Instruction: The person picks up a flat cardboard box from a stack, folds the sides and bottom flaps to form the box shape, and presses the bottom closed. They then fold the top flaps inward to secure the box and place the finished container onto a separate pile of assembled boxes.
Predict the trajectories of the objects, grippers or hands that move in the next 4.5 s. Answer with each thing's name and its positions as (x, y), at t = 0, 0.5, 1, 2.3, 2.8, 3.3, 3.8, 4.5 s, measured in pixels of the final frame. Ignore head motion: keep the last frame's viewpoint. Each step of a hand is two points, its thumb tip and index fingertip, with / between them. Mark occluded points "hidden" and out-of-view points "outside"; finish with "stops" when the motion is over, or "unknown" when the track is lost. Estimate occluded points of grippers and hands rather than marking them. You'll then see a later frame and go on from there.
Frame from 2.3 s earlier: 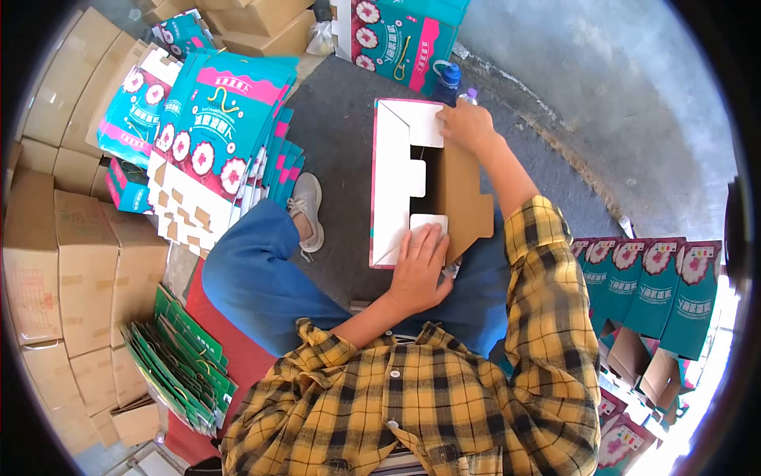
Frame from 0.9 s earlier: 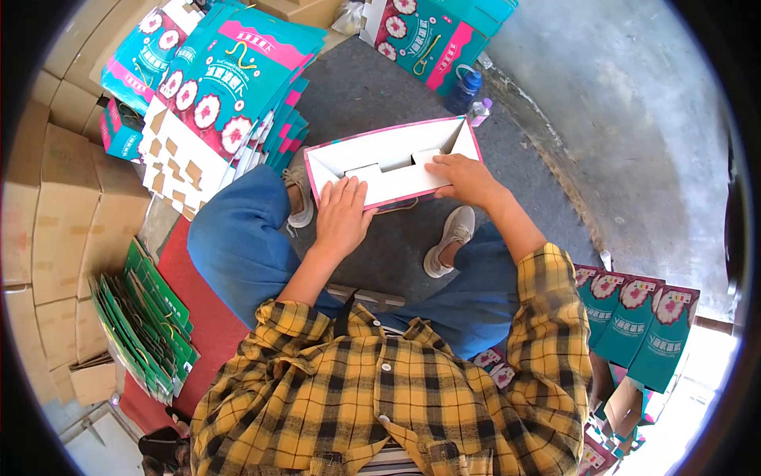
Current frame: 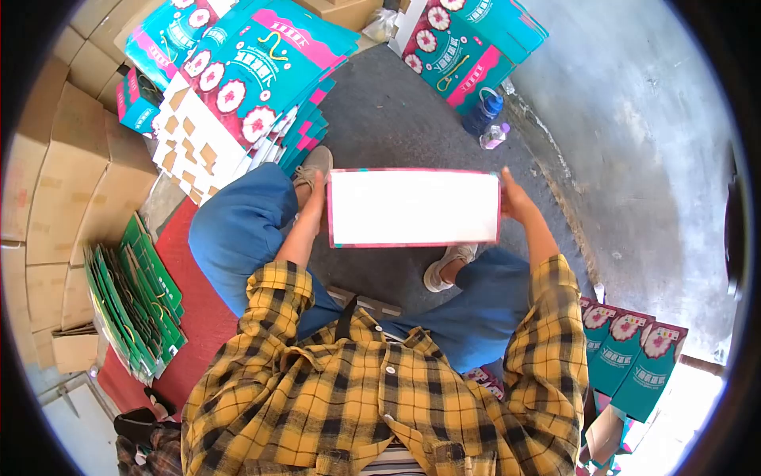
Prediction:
teal and pink cardboard gift box: (414, 207) (425, 141) (428, 195) (419, 206) (411, 208) (405, 208) (405, 212) (414, 212)
left hand: (318, 166)/(344, 186) (313, 155)/(336, 138) (320, 175)/(343, 171) (367, 207)/(351, 194) (350, 202)/(345, 197) (365, 218)/(333, 184) (361, 224)/(335, 186) (361, 224)/(336, 186)
right hand: (502, 166)/(485, 187) (522, 173)/(509, 159) (507, 174)/(494, 175) (487, 168)/(488, 175) (465, 210)/(469, 170) (458, 209)/(454, 173) (458, 207)/(455, 173) (487, 190)/(486, 206)

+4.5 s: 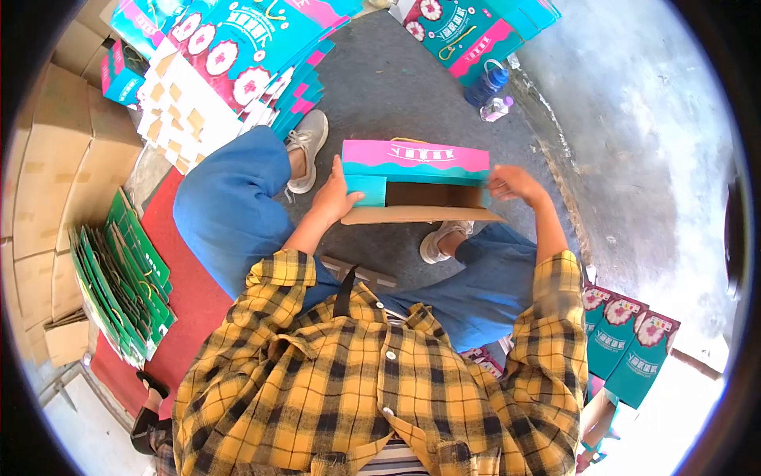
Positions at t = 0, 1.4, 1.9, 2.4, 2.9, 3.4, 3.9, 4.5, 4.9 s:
teal and pink cardboard gift box: (416, 181) (420, 177) (434, 176) (547, 196) (526, 256) (538, 258) (549, 270) (518, 228) (518, 228)
left hand: (360, 192)/(334, 152) (354, 167)/(341, 163) (372, 177)/(360, 171) (488, 182)/(494, 156) (486, 248)/(481, 240) (473, 208)/(467, 208) (419, 241)/(415, 227) (391, 279)/(401, 235) (246, 179)/(248, 172)
right hand: (493, 163)/(491, 179) (471, 198)/(476, 178) (478, 184)/(485, 178) (546, 241)/(560, 236) (511, 318)/(519, 312) (490, 240)/(517, 238) (512, 246)/(532, 244) (512, 226)/(519, 212) (496, 197)/(496, 185)

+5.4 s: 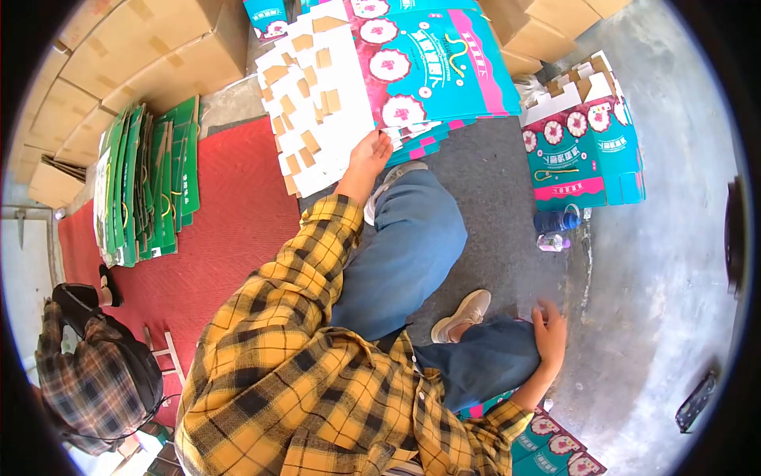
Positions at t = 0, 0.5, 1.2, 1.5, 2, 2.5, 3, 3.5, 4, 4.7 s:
teal and pink cardboard gift box: (407, 69) (398, 64) (569, 210) (511, 256) (529, 240) (508, 291) (486, 259) (513, 256) (518, 275) (514, 280)
left hand: (375, 129)/(377, 129) (371, 103)/(375, 108) (503, 294)/(531, 267) (463, 312)/(479, 295) (488, 271)/(495, 238) (464, 309)/(494, 260) (473, 262)/(475, 235) (470, 273)/(496, 251) (455, 310)/(497, 295) (459, 323)/(497, 301)
right hand: (536, 308)/(541, 299) (532, 309)/(538, 298) (613, 295)/(590, 257) (537, 268)/(530, 263) (551, 276)/(548, 263) (565, 279)/(562, 272) (520, 277)/(545, 262) (550, 249)/(546, 244) (570, 253)/(582, 241) (555, 242)/(561, 232)

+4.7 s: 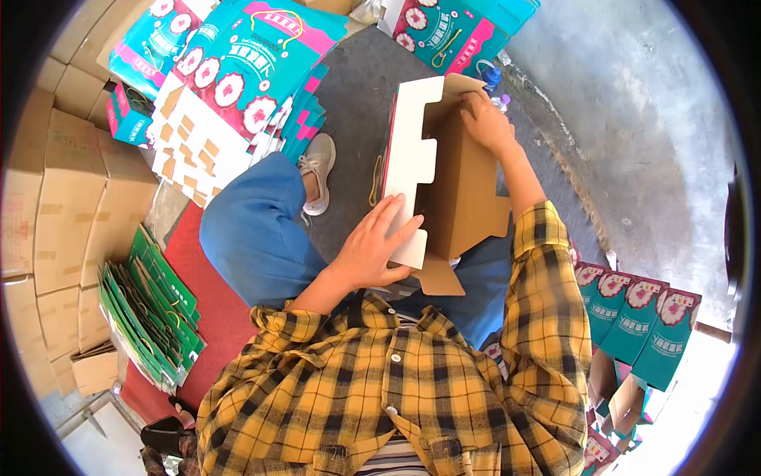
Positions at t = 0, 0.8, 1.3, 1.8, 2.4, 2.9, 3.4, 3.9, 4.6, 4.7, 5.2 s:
teal and pink cardboard gift box: (442, 178) (438, 173) (430, 172) (412, 180) (401, 170) (399, 174) (402, 173) (400, 170) (419, 181) (407, 142) (412, 156)
left hand: (404, 261)/(421, 216) (418, 277)/(420, 242) (386, 219)/(382, 207) (401, 258)/(401, 229) (380, 218)/(355, 184) (393, 223)/(383, 189) (394, 222)/(385, 191) (313, 172)/(317, 170) (335, 179)/(347, 175) (332, 173)/(336, 152) (310, 191)/(327, 190)
right hand: (465, 108)/(465, 95) (466, 97)/(464, 88) (501, 102)/(492, 108) (463, 138)/(473, 120) (487, 147)/(491, 150) (447, 193)/(428, 151) (450, 194)/(432, 165) (480, 118)/(483, 120) (497, 125)/(484, 137) (513, 128)/(499, 130) (492, 143)/(480, 150)

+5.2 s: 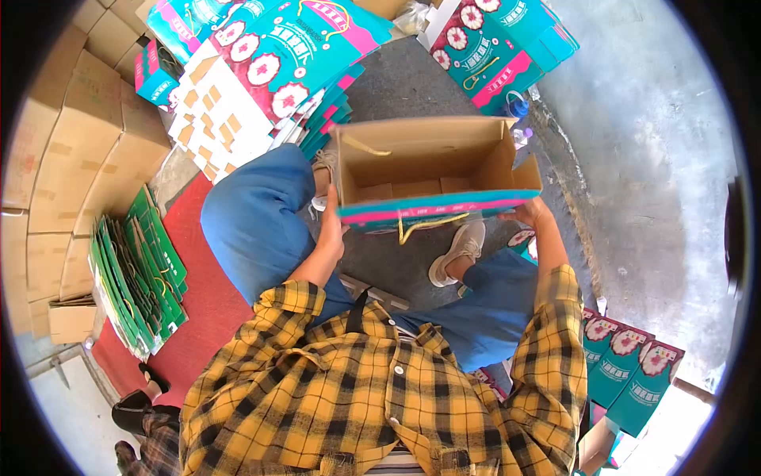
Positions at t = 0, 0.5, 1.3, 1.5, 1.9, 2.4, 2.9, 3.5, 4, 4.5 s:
teal and pink cardboard gift box: (435, 173) (431, 195) (434, 199) (435, 200) (427, 199) (428, 201) (442, 202) (448, 206) (445, 203) (542, 186)
left hand: (330, 187)/(345, 189) (390, 210)/(375, 194) (375, 210)/(367, 203) (370, 207)/(366, 201) (364, 196)/(355, 185) (386, 215)/(355, 184) (385, 216)/(367, 186) (382, 218)/(364, 190) (386, 215)/(368, 193) (485, 156)/(483, 116)
right hand: (513, 175)/(499, 179) (484, 172)/(486, 165) (489, 183)/(500, 157) (485, 193)/(484, 154) (478, 193)/(473, 156) (481, 191)/(476, 156) (524, 176)/(511, 183) (503, 227)/(509, 193) (490, 215)/(508, 199) (565, 215)/(580, 214)

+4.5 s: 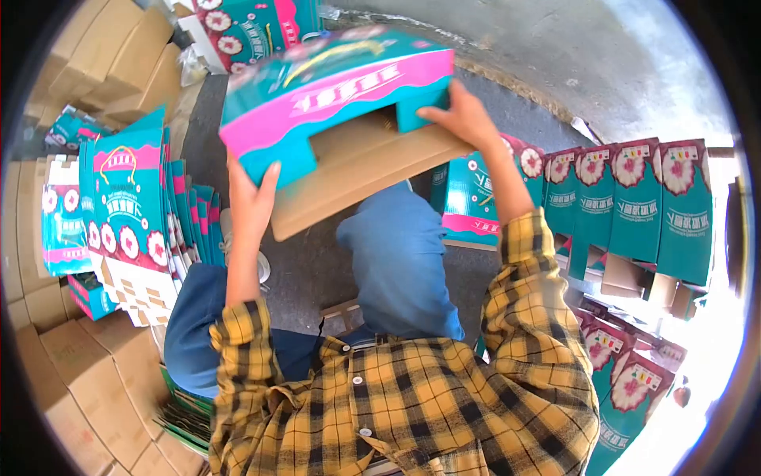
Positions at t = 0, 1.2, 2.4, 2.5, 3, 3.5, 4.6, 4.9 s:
teal and pink cardboard gift box: (485, 190) hidden (454, 169) (452, 165) (451, 163) (452, 166) (503, 192) (503, 192)
teal and pink cardboard gift box: (345, 125) (527, 180) (527, 180) (527, 180) (527, 180) (527, 180) hidden hidden
left hand: (274, 161)/(240, 134) (439, 205)/(440, 177) (305, 289)/(304, 258) (302, 289)/(301, 258) (301, 290)/(298, 257) unknown
right hand: (420, 109)/(444, 86) (449, 160)/(464, 128) (425, 169)/(435, 169) (432, 171)/(442, 171) (431, 178)/(444, 172) (433, 186)/(449, 175) (328, 216)/(321, 193) (276, 258)/(264, 237)

